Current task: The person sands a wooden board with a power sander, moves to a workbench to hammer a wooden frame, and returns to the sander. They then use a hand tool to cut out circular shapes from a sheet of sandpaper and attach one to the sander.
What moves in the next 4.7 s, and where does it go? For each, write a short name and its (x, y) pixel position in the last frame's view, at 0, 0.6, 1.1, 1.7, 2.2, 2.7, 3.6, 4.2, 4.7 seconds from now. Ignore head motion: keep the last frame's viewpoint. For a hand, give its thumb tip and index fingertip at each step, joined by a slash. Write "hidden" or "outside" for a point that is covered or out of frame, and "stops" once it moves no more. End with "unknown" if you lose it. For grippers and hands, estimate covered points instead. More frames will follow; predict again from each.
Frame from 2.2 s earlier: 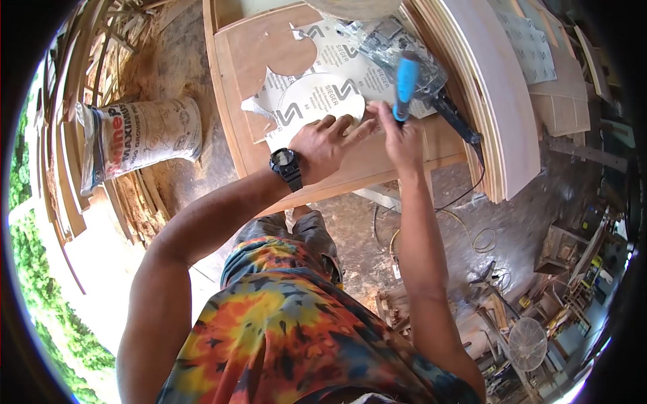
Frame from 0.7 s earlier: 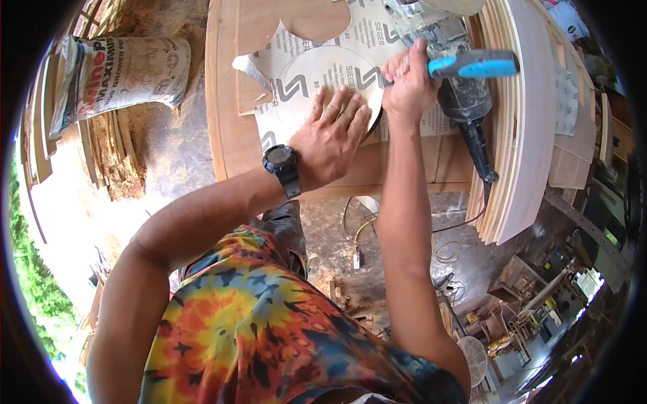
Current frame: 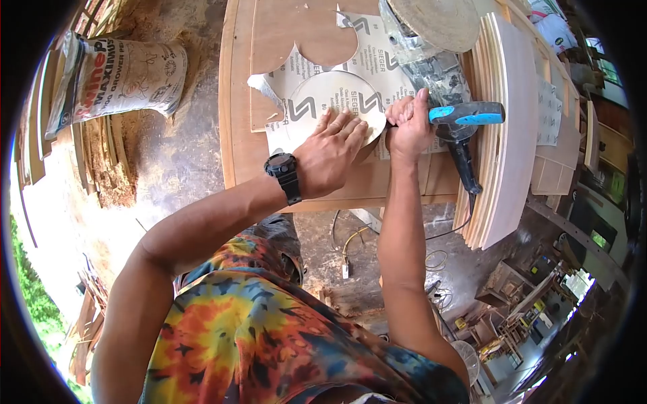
chisel with blue and black handle: (445, 115) (446, 153) (422, 146) (433, 109) (392, 97) (381, 91) (372, 72) (359, 69) (351, 68)
round sandpaper cutout: (336, 109) (325, 115) (310, 112) (336, 111) stops
left hand: (336, 154)/(362, 121) (332, 165)/(359, 139) (291, 170)/(325, 148) (294, 53)/(313, 38) (293, 57)/(308, 47) (297, 54)/(305, 44) (289, 59)/(307, 58) (289, 58)/(305, 57) (291, 57)/(299, 58)
right hand: (426, 90)/(413, 116) (421, 131)/(407, 139) (393, 128)/(379, 133) (401, 93)/(420, 83) (403, 87)/(369, 83) (396, 79)/(356, 87) (383, 53)/(351, 67) (372, 51)/(337, 65) (362, 49)/(329, 67)

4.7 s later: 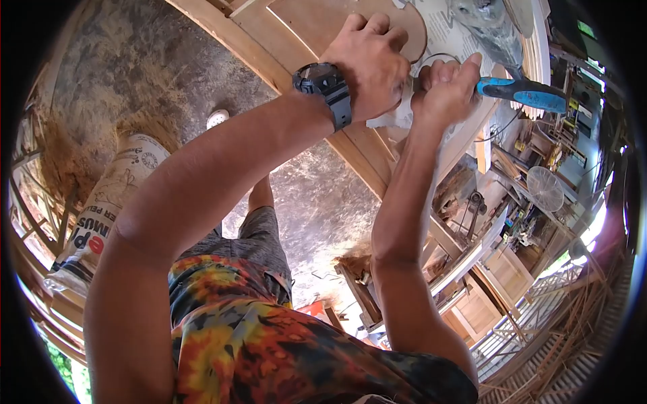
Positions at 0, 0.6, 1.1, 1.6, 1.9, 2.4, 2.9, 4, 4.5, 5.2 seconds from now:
chisel with blue and black handle: (489, 88) (487, 93) (484, 104) (485, 112) (482, 114) (480, 126) (477, 139) (487, 129) (481, 139) (475, 119)
round sandpaper cutout: (435, 89) (435, 89) (435, 89) (435, 89) (435, 89) (435, 89) (435, 89) (435, 89) (435, 89) (431, 110)
left hand: (394, 78)/(394, 70) (389, 79)/(388, 73) (385, 82)/(381, 79) (393, 78)/(391, 70) (389, 80)/(383, 74) (389, 74)/(388, 62) (380, 73)/(385, 59) (405, 153)/(396, 159) (401, 156)/(398, 157) (407, 165)/(413, 150)
right hand: (480, 57)/(457, 82) (469, 64)/(451, 93) (468, 75)/(451, 105) (467, 83)/(449, 117) (457, 87)/(446, 120) (452, 103)/(444, 132) (450, 117)/(443, 142) (468, 108)/(453, 135) (465, 117)/(451, 140) (447, 115)/(441, 136)

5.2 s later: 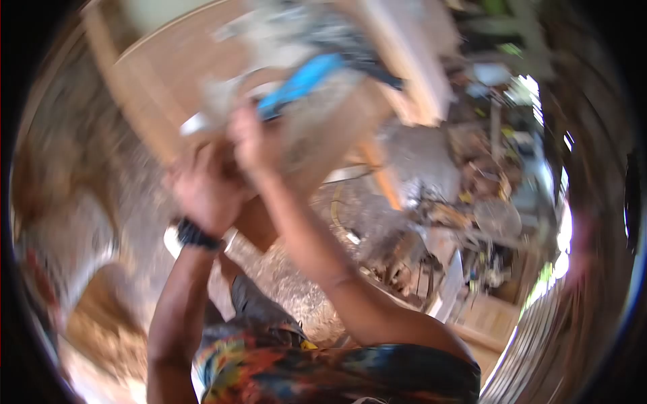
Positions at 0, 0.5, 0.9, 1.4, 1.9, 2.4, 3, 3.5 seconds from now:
chisel with blue and black handle: (283, 95) (291, 111) (345, 123) (326, 134) (321, 142) (307, 129) (304, 141) (304, 150)
round sandpaper cutout: (278, 126) (276, 129) (299, 154) (308, 157) (311, 155) (318, 148) (317, 142) (317, 140)
left hand: (227, 165)/(224, 144) (241, 164)/(239, 162) (250, 169)/(249, 159) (243, 180)/(249, 164) (246, 184)/(250, 165) (243, 182)/(244, 170) (243, 185)/(243, 172) (241, 188)/(240, 177)
right hand: (246, 98)/(248, 123) (257, 111)/(257, 140) (308, 112)/(308, 145) (303, 117)/(296, 147) (302, 120)/(292, 149) (280, 116)/(280, 147) (275, 128)/(279, 156) (273, 138)/(279, 166)

